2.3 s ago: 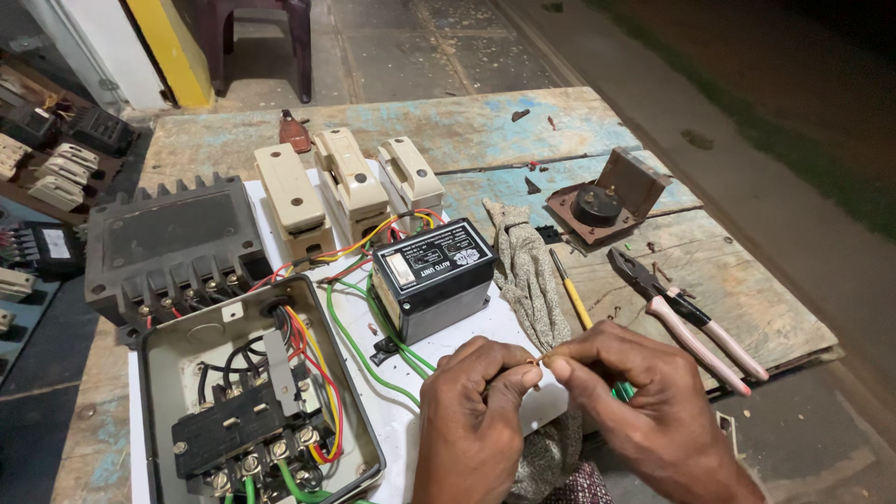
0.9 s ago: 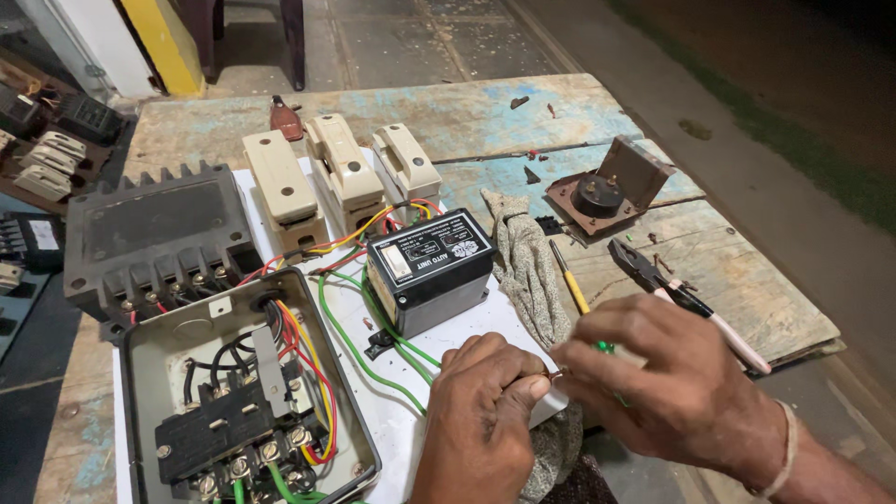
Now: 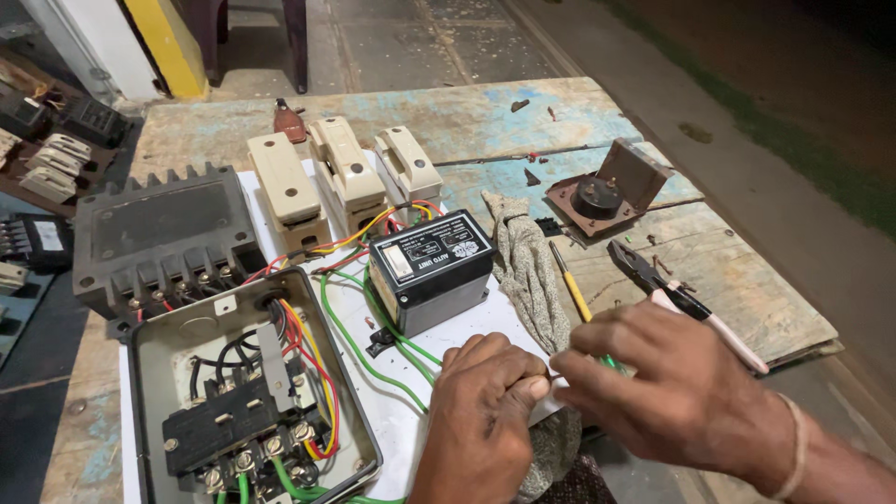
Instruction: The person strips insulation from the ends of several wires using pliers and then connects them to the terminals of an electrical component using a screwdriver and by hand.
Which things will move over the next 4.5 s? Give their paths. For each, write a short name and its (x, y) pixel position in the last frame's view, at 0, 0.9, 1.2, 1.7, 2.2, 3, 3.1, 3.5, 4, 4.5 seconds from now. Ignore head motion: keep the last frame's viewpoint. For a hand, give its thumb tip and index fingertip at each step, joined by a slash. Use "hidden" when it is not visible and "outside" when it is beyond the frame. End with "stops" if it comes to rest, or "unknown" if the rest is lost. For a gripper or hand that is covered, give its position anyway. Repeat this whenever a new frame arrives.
pink-handled pliers: (675, 297) (675, 297) (674, 297) (768, 291) (630, 397) (614, 410) (616, 417) (606, 426) (608, 422) (603, 437)
green wire with long copper tip: (547, 374) (528, 369) (531, 361) (531, 357) (520, 340) (521, 351) (523, 352) (518, 355) (520, 353) (519, 360)
left hand: (539, 388)/(543, 386) (520, 382)/(533, 368) (521, 371)/(526, 366) (518, 365)/(525, 360) (513, 354)/(519, 343) (518, 368)/(520, 346) (517, 366)/(519, 348) (516, 369)/(519, 355) (514, 366)/(519, 354) (509, 374)/(518, 364)
right hand: (571, 400)/(569, 359) (668, 316)/(694, 307) (681, 338)/(723, 350) (765, 359)/(709, 331) (674, 451)/(649, 405) (657, 444)/(641, 419) (638, 457)/(627, 423) (613, 465)/(609, 418) (635, 458)/(606, 415) (618, 445)/(591, 434)

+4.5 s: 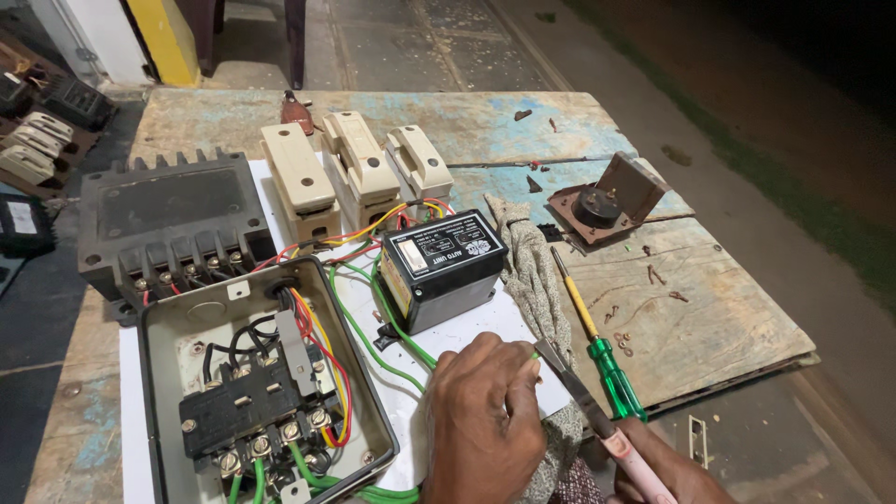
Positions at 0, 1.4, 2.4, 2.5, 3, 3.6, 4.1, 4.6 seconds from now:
pink-handled pliers: (609, 434) (672, 315) (710, 307) stops
round black meter in rusty bracket: (603, 204) (603, 204) (603, 204) (603, 204) (603, 204) (613, 187) (609, 320) (553, 374)
green wire with long copper tip: (533, 356) (514, 362) (506, 432) (514, 425) (498, 390) (494, 396) (482, 397) (482, 401)
left hand: (524, 368)/(532, 359) (522, 364)/(519, 337) (520, 445)/(516, 388) (518, 442)/(518, 397) (495, 413)/(500, 369) (496, 411)/(497, 377) (490, 404)/(483, 362) (511, 379)/(468, 320)
right hand: (617, 446)/(589, 435) (678, 367)/(693, 318) (537, 405)/(532, 406) (540, 413)/(534, 412) (618, 227)/(637, 205) (589, 206)/(622, 187) (602, 377)/(617, 267) (556, 441)/(569, 313)

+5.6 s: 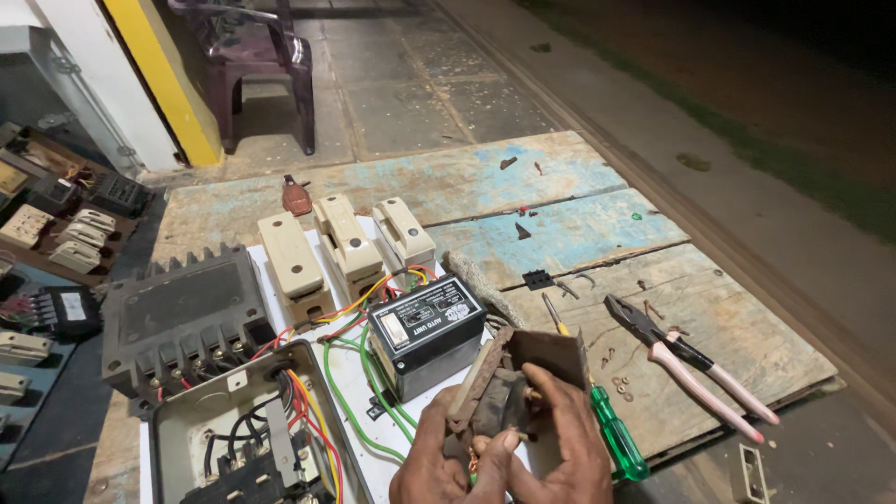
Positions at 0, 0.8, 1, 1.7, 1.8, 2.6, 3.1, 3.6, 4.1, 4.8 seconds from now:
round black meter in rusty bracket: (510, 392) (487, 388) (488, 388) (509, 407) (504, 409) (491, 417) (481, 409) (478, 420) (479, 417) (502, 399)
green wire with long copper tip: (473, 476) (447, 481) hidden hidden hidden outside hidden hidden hidden hidden
green wire with looped copper end: hidden hidden hidden hidden hidden hidden hidden hidden outside (427, 485)
left hand: (504, 440)/(464, 391) (484, 419)/(444, 382) (485, 421)/(444, 377) (498, 425)/(462, 369) (492, 425)/(453, 366) outside/(445, 452) (465, 437)/(399, 389) (459, 485)/(424, 429) outside outside/(471, 502)
right hand: (488, 443)/(536, 368) (502, 478)/(535, 425) (519, 473)/(522, 467) (555, 404)/(549, 385) (552, 407)/(550, 393) (543, 421)/(547, 394) (538, 419)/(543, 389) (536, 417)/(548, 400) (538, 424)/(546, 395) (558, 407)/(559, 381)

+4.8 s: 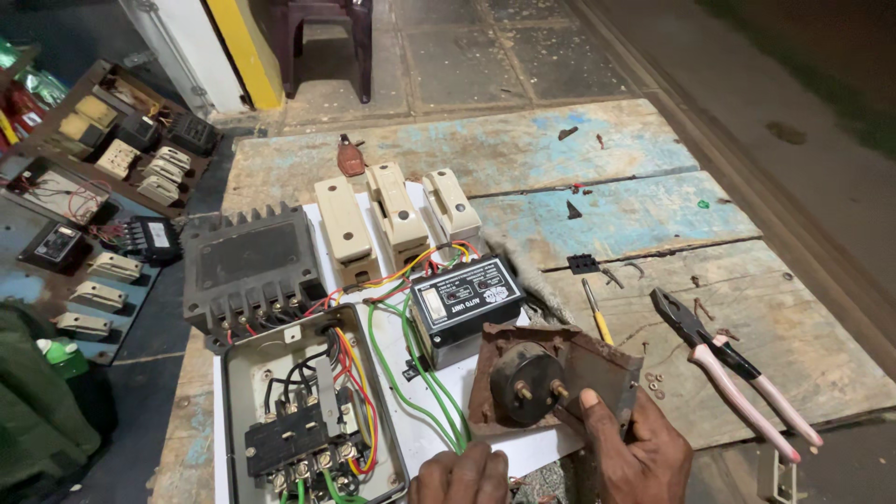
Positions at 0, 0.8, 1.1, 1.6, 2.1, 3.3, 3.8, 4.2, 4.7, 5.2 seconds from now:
round black meter in rusty bracket: (535, 382) (515, 380) (514, 379) (509, 381) (509, 383) (509, 373) (495, 356) (496, 365) (502, 384) (500, 395)
green wire with looped copper end: (456, 441) (497, 426) (493, 418) (491, 412) (487, 409) (496, 400) (483, 387) (485, 400) (484, 433) (475, 441)
left hand: (497, 485)/(495, 463) (494, 431)/(488, 431) (491, 421)/(482, 428) (489, 419)/(480, 423) (485, 417)/(476, 421) (497, 396)/(450, 333) (482, 390)/(424, 324) (486, 390)/(431, 335) (429, 353)/(445, 345) (427, 364)/(435, 346)
right hand: (590, 396)/(594, 370) (567, 398)/(580, 368) (565, 399)/(581, 370) (560, 405)/(577, 383) (561, 409)/(574, 383) (567, 392)/(580, 357) (571, 401)/(579, 375) (540, 404)/(545, 387) (517, 421)/(522, 410) (504, 434)/(508, 426)

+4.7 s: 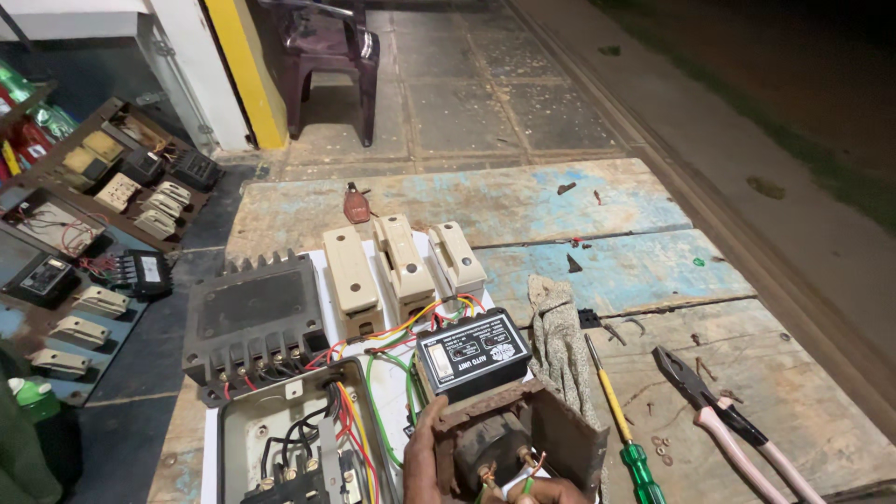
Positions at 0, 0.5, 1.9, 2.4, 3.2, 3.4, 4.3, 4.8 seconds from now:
round black meter in rusty bracket: (504, 438) (502, 450) (507, 456) (515, 461) (523, 464) (523, 463) (527, 465) (531, 464)
green wire with long copper tip: (528, 486) (521, 491) (523, 472) (530, 481) outside outside (554, 499) (554, 499)
green wire with looped copper end: (484, 491) (476, 501) (482, 501) outside outside hidden hidden hidden
left hand: (430, 404)/(445, 395) (428, 416)/(436, 395) (520, 480)/(444, 389) (521, 489)/(456, 396) (502, 499)/(473, 417) (501, 477)/(481, 431) (506, 482)/(479, 441) (487, 476)/(484, 447)
right hand: (518, 479)/(523, 466) (504, 493)/(509, 484) outside/(523, 486) (530, 503)/(549, 468) (541, 497)/(547, 474) (538, 498)/(548, 473) outside/(573, 481) outside

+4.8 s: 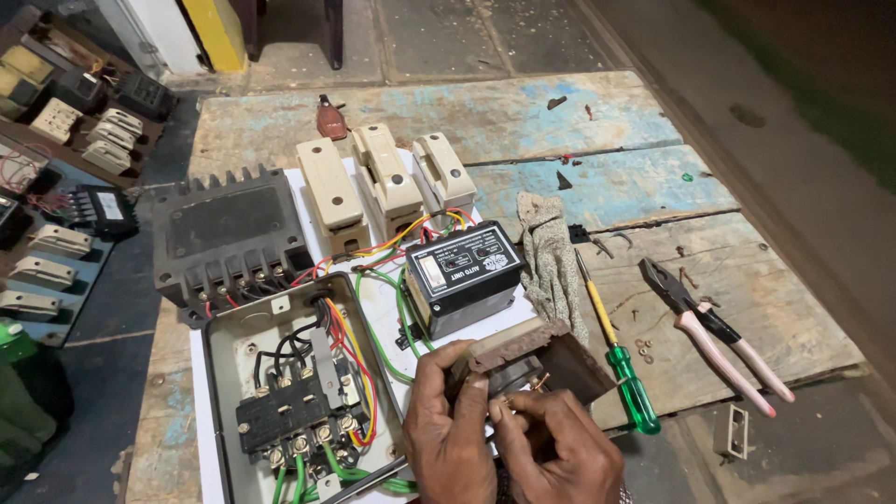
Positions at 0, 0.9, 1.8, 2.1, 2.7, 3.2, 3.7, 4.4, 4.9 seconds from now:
green wire with long copper tip: (535, 386) (535, 386) (535, 386) (535, 386) (535, 386) (535, 386) (500, 417) (498, 413) (512, 396)
left hand: (478, 378)/(475, 352) (484, 377)/(481, 356) (486, 379)/(483, 357) (487, 379)/(484, 356) (487, 382)/(484, 358) (479, 375)/(478, 353) (479, 374)/(476, 353) (475, 373)/(475, 349) (510, 415)/(441, 310)
right hand: (499, 411)/(513, 402) (502, 415)/(521, 406) (507, 417)/(519, 414) (506, 415)/(516, 412) (508, 418)/(520, 410) (553, 419)/(564, 403) (536, 398)/(543, 394) (533, 402)/(542, 394) (531, 393)/(531, 389)

